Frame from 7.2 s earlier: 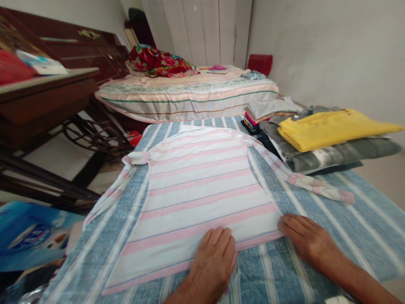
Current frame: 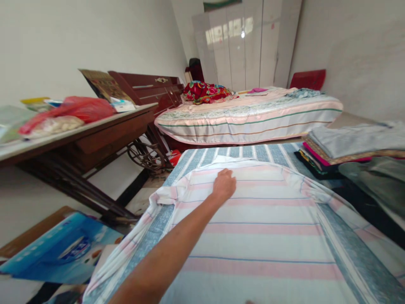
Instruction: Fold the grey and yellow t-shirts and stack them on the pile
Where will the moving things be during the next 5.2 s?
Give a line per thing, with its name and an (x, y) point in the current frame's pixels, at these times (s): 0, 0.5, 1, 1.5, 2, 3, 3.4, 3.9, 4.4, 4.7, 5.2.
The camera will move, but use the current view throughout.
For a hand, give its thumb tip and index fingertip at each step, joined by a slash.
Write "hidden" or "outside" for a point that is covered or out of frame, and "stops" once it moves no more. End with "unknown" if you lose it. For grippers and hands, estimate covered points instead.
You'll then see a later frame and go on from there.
white long-sleeved shirt with pink stripes: (246, 230) (243, 234) (241, 233) (244, 231) (241, 247) (244, 256) (243, 261) stops
left hand: (234, 178)/(234, 176) (187, 186)/(193, 183) (189, 190)/(190, 186) (203, 207)/(200, 196) (207, 229)/(203, 212) (200, 282)/(190, 249) (185, 287)/(182, 255) (186, 286)/(184, 257) (187, 283)/(183, 252) stops

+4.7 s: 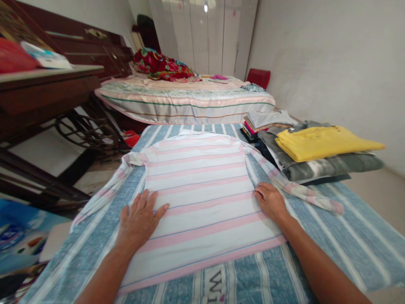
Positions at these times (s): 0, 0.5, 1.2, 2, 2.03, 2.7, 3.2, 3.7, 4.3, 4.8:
right hand: (257, 192)/(254, 194) (262, 191)/(258, 193) (263, 191)/(259, 193) (262, 192)/(258, 194) (262, 192)/(258, 194) (274, 213)/(274, 219) (274, 262)/(271, 270) (233, 193)/(231, 199) (238, 193)/(237, 196) (232, 218)/(228, 201)

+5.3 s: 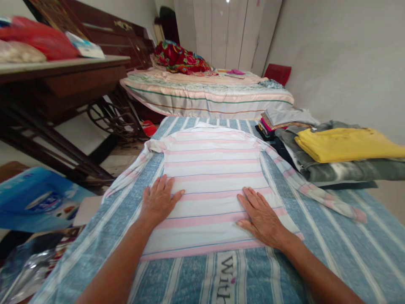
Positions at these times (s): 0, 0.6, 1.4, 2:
left hand: (179, 192)/(171, 180) (249, 182)/(240, 169) unknown
right hand: (238, 223)/(239, 197) (224, 294)/(215, 238) (252, 252)/(243, 244) (258, 252)/(245, 248)

